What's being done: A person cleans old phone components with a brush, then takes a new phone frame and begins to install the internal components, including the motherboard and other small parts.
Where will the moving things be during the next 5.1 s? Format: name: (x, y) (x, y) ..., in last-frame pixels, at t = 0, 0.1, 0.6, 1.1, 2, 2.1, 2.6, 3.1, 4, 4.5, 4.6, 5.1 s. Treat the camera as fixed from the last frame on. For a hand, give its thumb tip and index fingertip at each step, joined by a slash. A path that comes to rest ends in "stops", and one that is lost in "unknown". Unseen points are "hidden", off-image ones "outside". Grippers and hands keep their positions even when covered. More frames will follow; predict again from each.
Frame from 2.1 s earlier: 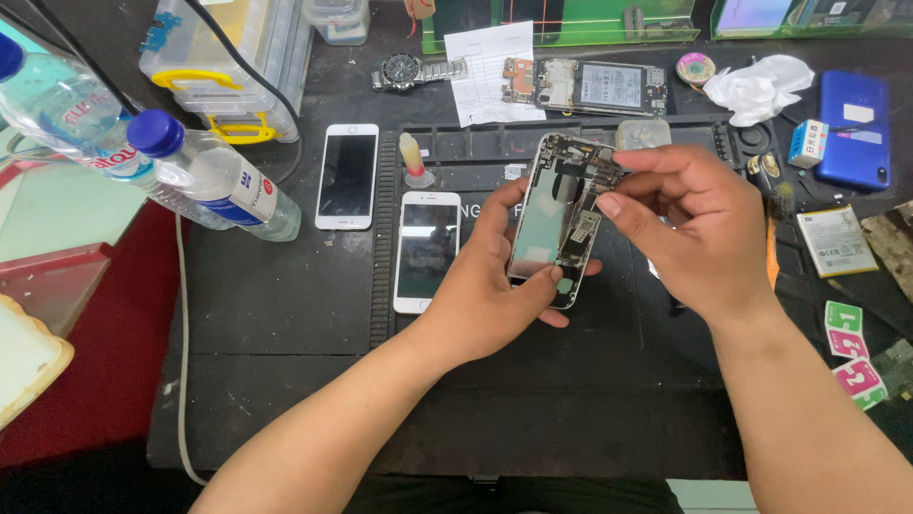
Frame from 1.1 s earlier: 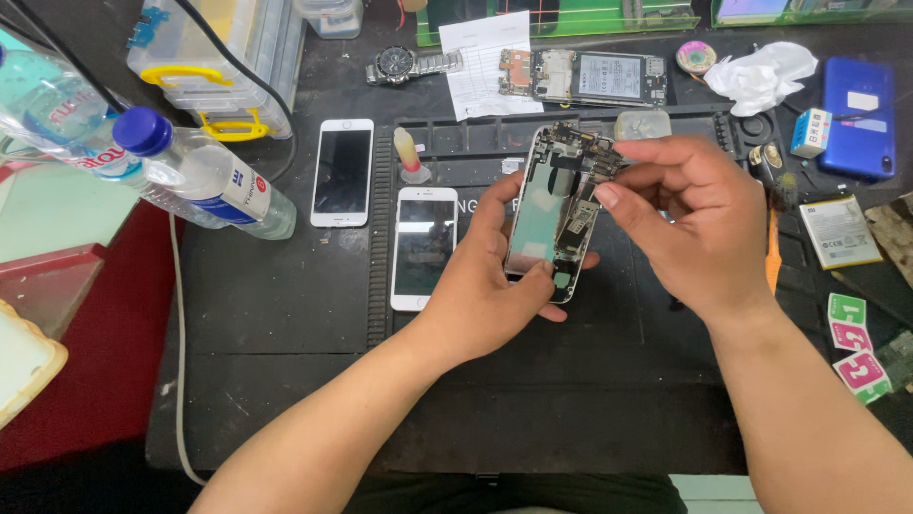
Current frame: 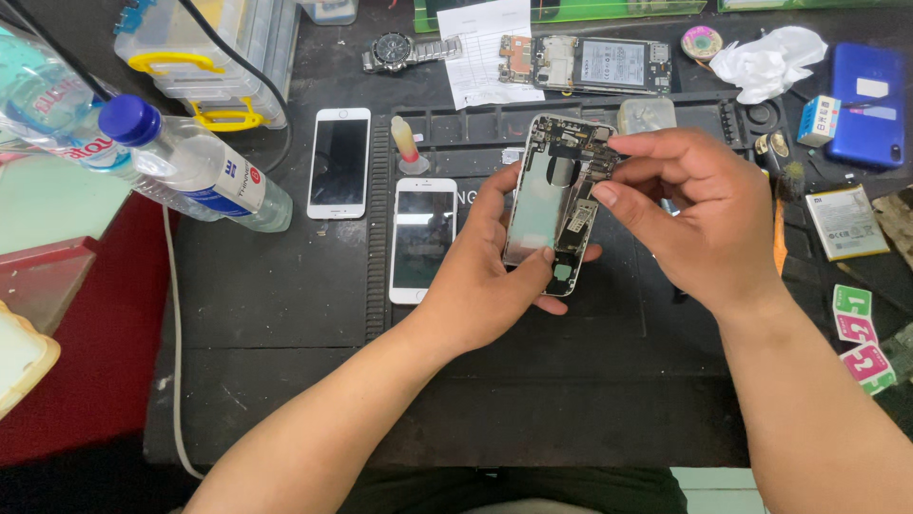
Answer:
white phone frame with open interior: (555, 204) (556, 205) (558, 199) (558, 202) (562, 200) (561, 198) (559, 210) (557, 211) (563, 210) (539, 255) (533, 256) (535, 247)
phone motherboard: (588, 190) (589, 191) (597, 183) (595, 185) (593, 186) (592, 185) (590, 195) (601, 193) (600, 201) (578, 236) (574, 240) (564, 233)
left hand: (556, 259)/(539, 176) (557, 261)/(537, 175) (557, 261)/(539, 172) (553, 264)/(541, 169) (552, 264)/(538, 170) (554, 261)/(538, 168) (566, 257)/(539, 186) (571, 259)/(543, 186) (577, 259)/(542, 183) (511, 192)/(572, 206) (511, 191)/(567, 210) (513, 203)/(523, 247)
right hand: (602, 196)/(616, 154) (603, 198)/(617, 154) (609, 192)/(629, 148) (609, 188)/(625, 146) (591, 207)/(621, 151) (591, 203)/(619, 150) (586, 213)/(616, 161) (623, 175)/(638, 165) (614, 175)/(630, 170) (590, 207)/(605, 198) (588, 210)/(604, 206) (578, 213)/(596, 206)

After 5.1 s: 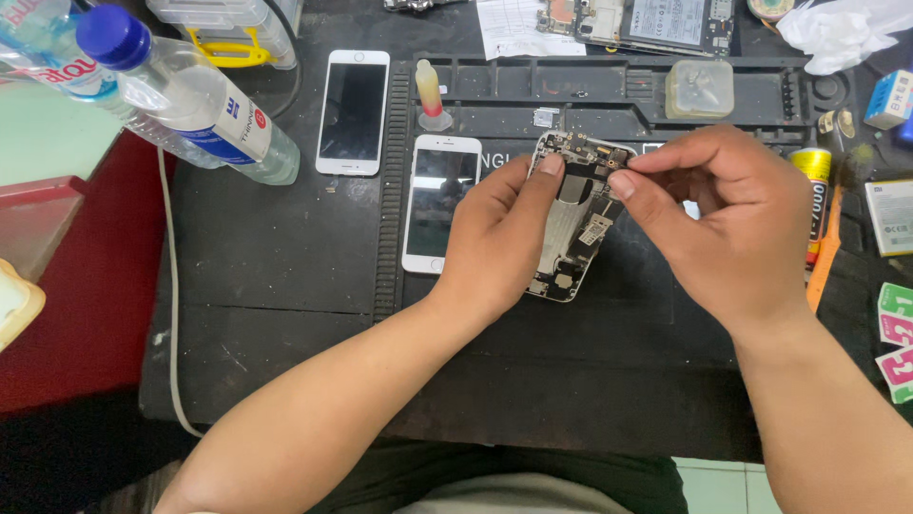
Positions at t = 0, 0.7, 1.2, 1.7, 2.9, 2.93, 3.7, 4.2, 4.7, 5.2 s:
phone motherboard: (602, 206) (618, 206) (618, 195) (611, 203) (601, 206) (602, 205) (599, 208) stops
left hand: (552, 167)/(556, 218) (558, 158)/(557, 220) (567, 178)/(520, 230) (567, 177)/(523, 229) (560, 170)/(520, 225) (560, 170)/(520, 224) (563, 176)/(523, 226) (562, 174)/(520, 225) (561, 172)/(520, 224) (558, 173)/(548, 222)
right hand: (621, 183)/(642, 176) (657, 174)/(677, 171) (651, 165)/(673, 156) (638, 168)/(658, 164) (622, 176)/(643, 169) (622, 175)/(643, 168) (617, 178)/(640, 171) stops

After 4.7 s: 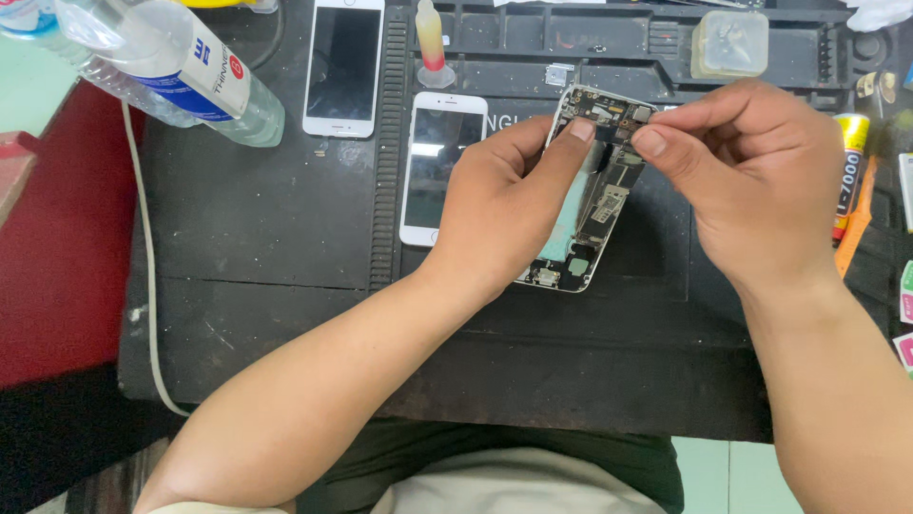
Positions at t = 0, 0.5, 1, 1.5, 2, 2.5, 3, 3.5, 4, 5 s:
white phone frame with open interior: (585, 188) (583, 187) (585, 187) (593, 189) (572, 192) (576, 189) (573, 183) (558, 184) (571, 152) (571, 155)
phone motherboard: (619, 177) (615, 178) (615, 177) (623, 175) (605, 171) (611, 167) (603, 154) (587, 156) (601, 125) (605, 128)
left hand: (583, 132)/(535, 191) (580, 133)/(565, 190) (584, 132)/(566, 191) (603, 141)/(612, 148) (572, 129)/(582, 150) (598, 132)/(592, 126) (598, 128)/(590, 125) (591, 126)/(578, 120) (613, 145)/(607, 139) (601, 148)/(602, 136)
right hand: (641, 139)/(662, 132) (636, 135)/(659, 130) (628, 135)/(651, 130) (634, 145)/(688, 107) (599, 184)/(609, 163) (602, 183)/(609, 144) (623, 172)/(608, 126) (593, 214)/(592, 179) (622, 180)/(608, 151) (631, 189)/(619, 159)

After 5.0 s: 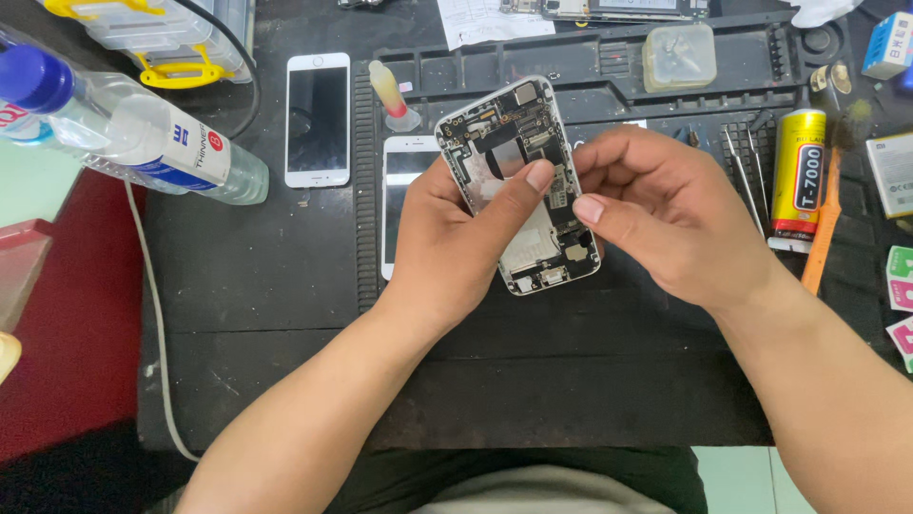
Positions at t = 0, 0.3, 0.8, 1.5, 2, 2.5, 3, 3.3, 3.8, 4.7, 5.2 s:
white phone frame with open interior: (521, 188) (524, 193) (536, 187) (534, 189) (568, 242) (590, 226) (595, 226) (593, 226) (600, 225) (613, 227) (609, 229)
phone motherboard: (548, 160) (552, 163) (561, 154) (557, 160) (594, 224) (615, 212) (615, 221) hidden hidden hidden hidden
left hand: (541, 183)/(545, 169) (549, 188)/(556, 176) (471, 149)/(513, 136) (466, 144)/(500, 134) (526, 185)/(556, 180) (563, 210)/(580, 174) (574, 226)/(593, 201) (574, 223)/(590, 204) (574, 223)/(589, 210) (573, 233)/(609, 190) (566, 224)/(601, 200)
right hand: (583, 212)/(570, 185) (576, 210)/(580, 201) (583, 200)/(593, 192) (577, 206)/(594, 204) (578, 184)/(595, 210) (611, 191)/(619, 191) (617, 218)/(623, 202) (613, 221)/(622, 203) (614, 231)/(624, 211) (634, 236)/(646, 215) (629, 236)/(640, 215)

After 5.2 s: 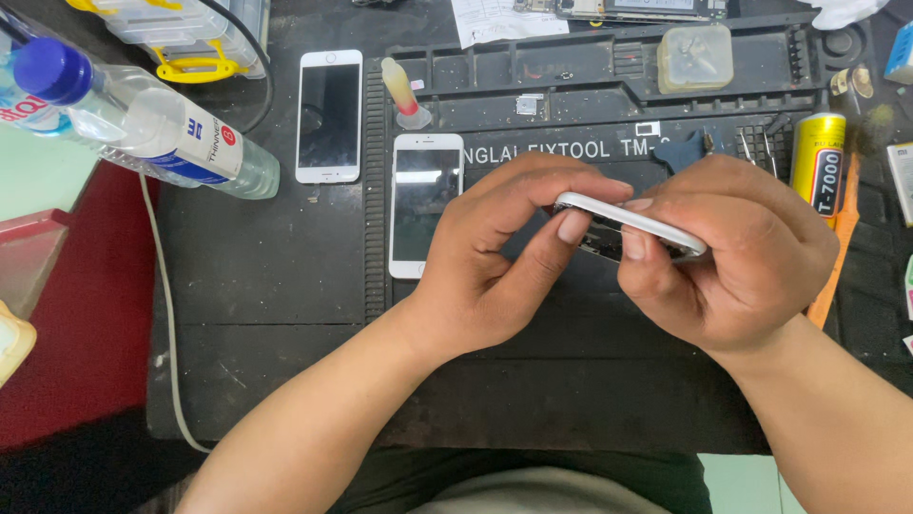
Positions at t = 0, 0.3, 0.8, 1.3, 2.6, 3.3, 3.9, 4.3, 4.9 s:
white phone frame with open interior: (622, 231) (621, 233) (626, 233) (626, 234) (621, 239) (694, 256) (627, 223) (626, 216) (627, 210)
phone motherboard: hidden hidden hidden hidden (647, 220) (682, 219) (602, 190) (609, 186) (608, 183)
left hand: (579, 225)/(615, 201) (581, 227)/(610, 213) (582, 231)/(623, 205) (577, 227)/(620, 202) (546, 221)/(594, 147) (559, 216)/(588, 246) (539, 209)/(539, 208) (526, 236)/(543, 223) (530, 261)/(536, 217)
right hand: (642, 238)/(653, 218) (638, 241)/(647, 224) (644, 241)/(652, 225) (641, 238)/(649, 225) (643, 182)/(648, 114) (862, 340)/(665, 198) (623, 293)/(589, 247) (620, 297)/(594, 257) (618, 295)/(592, 268)

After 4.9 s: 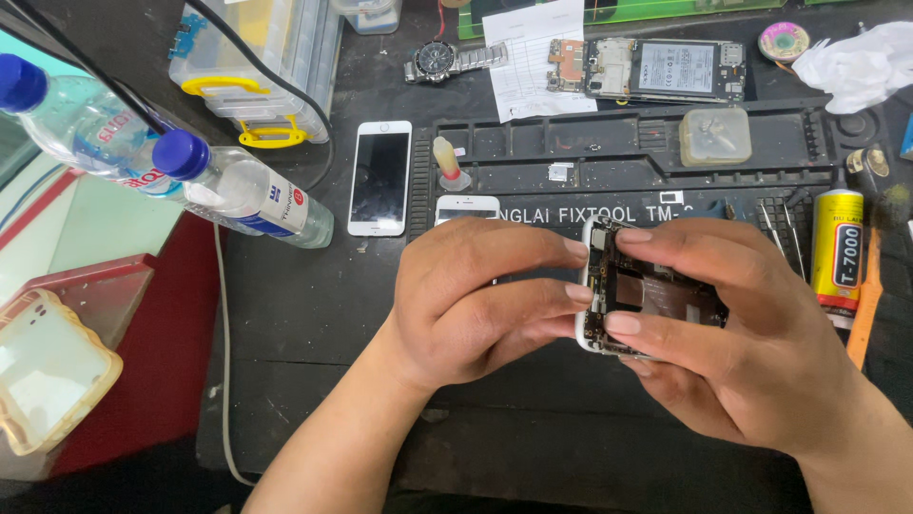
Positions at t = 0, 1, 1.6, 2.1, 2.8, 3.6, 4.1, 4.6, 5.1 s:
white phone frame with open interior: (656, 291) (648, 286) (650, 285) (644, 259) (626, 279) (621, 284) (614, 286) (610, 283) (605, 285)
phone motherboard: (639, 267) (638, 262) (644, 258) (663, 236) (659, 261) hidden hidden (644, 263) (636, 259)
left hand: (571, 335)/(578, 297) (576, 318)/(584, 286) (588, 329)/(592, 288) (586, 286)/(613, 241) (577, 281)/(603, 247) (578, 292)/(619, 279) (585, 295)/(611, 284) (569, 270)/(592, 260) (575, 261)/(584, 250)
right hand: (649, 363)/(624, 338) (645, 357)/(615, 326) (639, 351)/(627, 322) (625, 294)/(657, 298) (670, 281)/(664, 270) (661, 294)/(667, 279) (654, 301)/(657, 282) (644, 284)/(641, 270) (638, 279)/(648, 288)

